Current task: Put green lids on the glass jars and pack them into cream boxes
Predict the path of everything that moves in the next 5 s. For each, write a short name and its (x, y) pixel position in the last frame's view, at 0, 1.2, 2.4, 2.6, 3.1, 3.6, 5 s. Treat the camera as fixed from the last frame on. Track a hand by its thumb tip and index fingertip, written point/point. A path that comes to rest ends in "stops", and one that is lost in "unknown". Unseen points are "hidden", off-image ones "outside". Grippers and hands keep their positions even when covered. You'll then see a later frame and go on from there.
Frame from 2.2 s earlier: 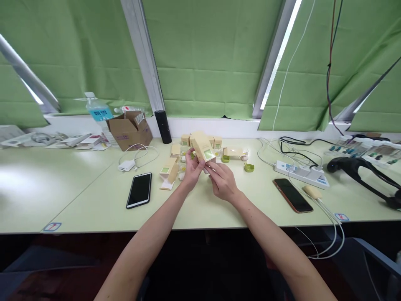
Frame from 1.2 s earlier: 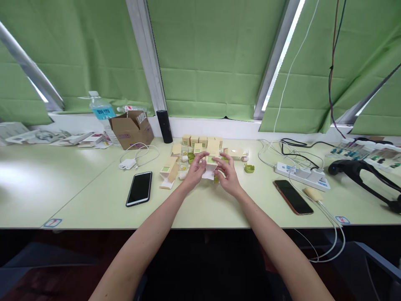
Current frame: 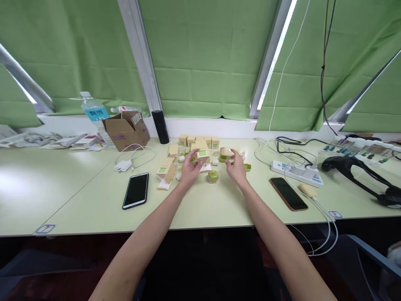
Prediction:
cream box with green label: (201, 151) (199, 150) (202, 152) (206, 153) (213, 156) (212, 154) (209, 154)
left hand: (204, 161)/(200, 151) (202, 160)/(196, 150) (204, 161)/(200, 151) (206, 163)/(203, 153) (209, 177)/(211, 153) (209, 166)/(209, 153) (208, 166)/(205, 157)
right hand: (226, 160)/(229, 149) (233, 156)/(229, 149) (213, 166)/(210, 154) (213, 168)/(210, 157) (216, 163)/(215, 156) (214, 165)/(213, 157) (212, 167)/(210, 160)

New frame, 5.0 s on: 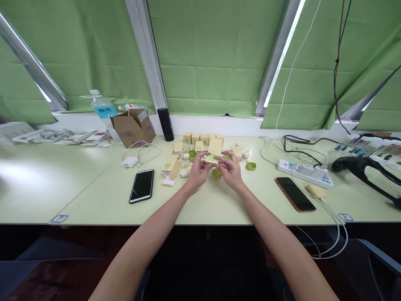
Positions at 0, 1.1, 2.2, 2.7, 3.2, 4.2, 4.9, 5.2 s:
cream box with green label: (214, 151) (213, 169) (217, 172) (216, 172) stops
jar with green lid: (217, 174) (232, 156) (226, 160) (220, 163) (216, 164) (215, 169) hidden hidden
left hand: (212, 164)/(209, 154) (208, 174)/(210, 157) (216, 177)/(219, 164) (214, 175)/(213, 168) (212, 174)/(212, 163) (212, 176)/(214, 163) (211, 168)/(209, 160) (210, 169)/(212, 165)
right hand: (217, 164)/(214, 158) (229, 160)/(230, 153) (224, 167)/(227, 152) (219, 169)/(219, 159) (218, 169)/(214, 165) (219, 163)/(217, 163) (216, 167)/(218, 160) (217, 168)/(217, 161)

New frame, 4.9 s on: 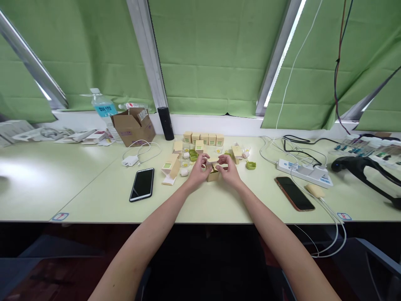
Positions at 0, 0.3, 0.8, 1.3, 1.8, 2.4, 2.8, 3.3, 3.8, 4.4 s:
cream box with green label: (214, 172) (214, 172) (213, 172) (213, 173) (214, 172) (213, 171) (213, 171) (219, 167) (216, 167) (225, 141)
left hand: (211, 167)/(209, 159) (210, 168)/(212, 164) (211, 168)/(211, 165) (209, 170)/(209, 170) (209, 170)/(208, 173) (205, 170)/(210, 163) (205, 169)/(210, 163) (205, 172)/(211, 159) (203, 171)/(209, 159) (201, 170)/(208, 160)
right hand: (216, 166)/(219, 159) (217, 167)/(217, 160) (218, 167)/(218, 164) (218, 170)/(218, 171) (219, 171)/(218, 174) (208, 178)/(212, 169) (216, 173)/(216, 164) (217, 169)/(220, 159) (219, 172)/(217, 157) (228, 145)/(227, 135)

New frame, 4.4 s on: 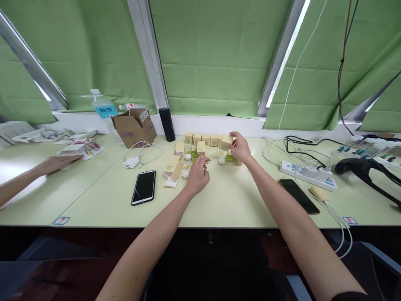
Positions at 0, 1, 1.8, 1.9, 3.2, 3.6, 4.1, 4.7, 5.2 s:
green square lid: (194, 158) (194, 158) (194, 158) (194, 158) (198, 147) (188, 149) (189, 148) (202, 156) (216, 163)
tiny pale adhesive piece: hidden hidden hidden hidden hidden (193, 166) (193, 166) (219, 164) (226, 161)
left hand: (203, 172)/(210, 162) (208, 176)/(218, 173) (210, 167)/(208, 176) (207, 163)/(205, 172) (197, 153)/(197, 154) (194, 151)/(185, 147) (194, 152)/(184, 145) (207, 161)/(201, 151) (218, 164)/(220, 154)
right hand: (230, 147)/(229, 136) (237, 143)/(232, 139) (219, 176)/(217, 175) (219, 176)/(217, 175) (219, 177)/(216, 176) (204, 175)/(199, 171) (197, 176)/(193, 173) (220, 164)/(218, 162) (227, 158)/(228, 157)

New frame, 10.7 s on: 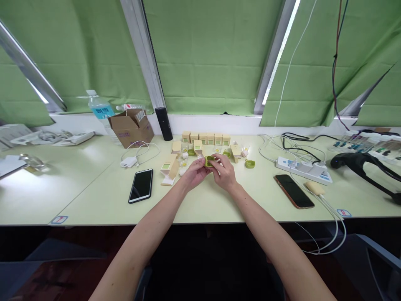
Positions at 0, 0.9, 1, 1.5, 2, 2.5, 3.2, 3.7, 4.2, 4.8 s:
green square lid: (209, 161) (206, 157) (199, 153) (180, 146) (186, 147) (208, 158) stops
small white round figurine: (182, 171) hidden hidden hidden (197, 161) (215, 160) stops
left hand: (207, 159)/(208, 163) (202, 153)/(204, 156) (196, 150)/(199, 152) (172, 142)/(182, 141) (181, 145)/(187, 144) (208, 156)/(207, 151) (209, 158)/(209, 153) stops
right hand: (212, 166)/(206, 162) (213, 165)/(211, 157) (214, 164)/(213, 157) (189, 177)/(187, 170) (195, 164)/(195, 159) (213, 158)/(213, 156) (210, 159)/(209, 158) stops

